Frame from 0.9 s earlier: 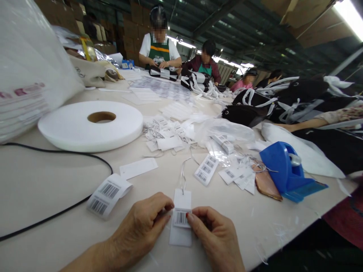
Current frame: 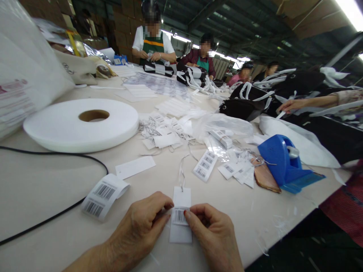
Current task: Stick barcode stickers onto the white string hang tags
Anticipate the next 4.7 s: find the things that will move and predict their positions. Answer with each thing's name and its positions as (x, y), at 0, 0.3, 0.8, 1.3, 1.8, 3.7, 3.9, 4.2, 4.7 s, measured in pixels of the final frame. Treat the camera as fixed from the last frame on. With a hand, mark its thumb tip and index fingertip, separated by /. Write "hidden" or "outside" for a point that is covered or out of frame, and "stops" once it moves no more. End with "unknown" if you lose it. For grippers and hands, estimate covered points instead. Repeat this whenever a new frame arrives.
white string hang tag: (181, 215) (181, 215) (180, 215) (180, 214) (181, 208) (223, 180) (228, 176) stops
barcode sticker: (181, 216) (180, 217) (180, 217) (180, 216) hidden (223, 181) (228, 176) stops
left hand: (166, 210)/(173, 214) (165, 212)/(174, 214) (170, 217)/(178, 223) (170, 218)/(175, 228) (167, 221)/(172, 228) unknown
right hand: (186, 211)/(185, 219) (187, 212)/(185, 220) (186, 212)/(184, 219) (192, 217)/(187, 210) (183, 230)/(177, 217) (255, 144)/(256, 148) (255, 146)/(254, 147) (199, 189)/(195, 190) (168, 216)/(168, 218)

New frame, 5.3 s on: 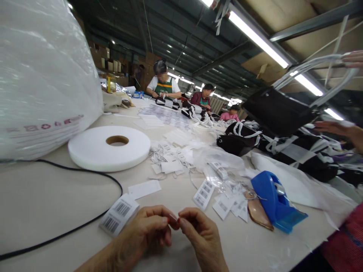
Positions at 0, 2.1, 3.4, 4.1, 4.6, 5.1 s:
curled strip of barcode stickers: (119, 215) (119, 215) (123, 209) (109, 215) stops
left hand: (170, 222)/(177, 224) (167, 246)/(174, 240) (133, 209)/(127, 194) (149, 205)/(157, 199) unknown
right hand: (181, 219)/(181, 219) outside unknown

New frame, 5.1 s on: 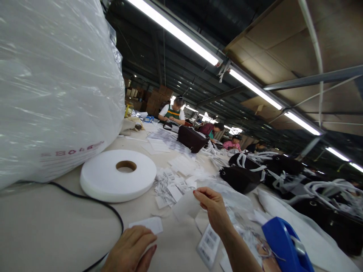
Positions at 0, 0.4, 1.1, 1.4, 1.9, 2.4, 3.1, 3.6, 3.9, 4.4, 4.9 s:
white string hang tag: (185, 206) (159, 270) outside outside outside hidden hidden hidden outside outside outside
left hand: (148, 243)/(156, 240) (160, 261)/(165, 234) (163, 248)/(165, 271) (179, 247)/outside (208, 252)/outside (228, 264)/outside outside (223, 270)/outside (213, 253)/(215, 269) (189, 229)/(185, 234) (174, 229)/(174, 235)
right hand: (195, 192)/(195, 196) (185, 256)/(186, 260) outside outside outside outside outside outside outside outside outside

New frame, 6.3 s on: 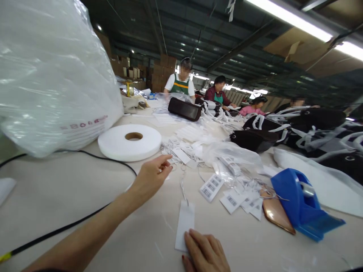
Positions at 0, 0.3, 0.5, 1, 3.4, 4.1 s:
curled strip of barcode stickers: hidden (140, 192) (141, 188) (150, 197) (153, 216) (127, 185)
barcode sticker: hidden hidden hidden (148, 198) (156, 207) (169, 233)
left hand: (170, 167)/(172, 158) (146, 177)/(141, 169) (147, 191)/(143, 177) (150, 205)/(152, 182) (153, 211)/(159, 220) (120, 187)/(128, 173)

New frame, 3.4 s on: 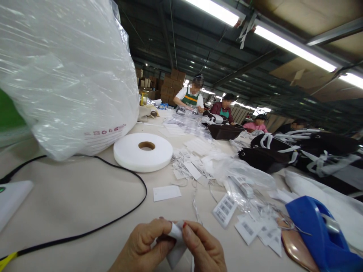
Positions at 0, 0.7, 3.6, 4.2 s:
curled strip of barcode stickers: (176, 243) (145, 201) (149, 208) (149, 208)
barcode sticker: (178, 233) (199, 270) (204, 254) (203, 254)
left hand: (176, 238)/(181, 250) (137, 202)/(145, 187) outside outside
right hand: (186, 228)/(176, 224) outside/(210, 230) (208, 251)/(210, 260) (206, 252)/(207, 259)

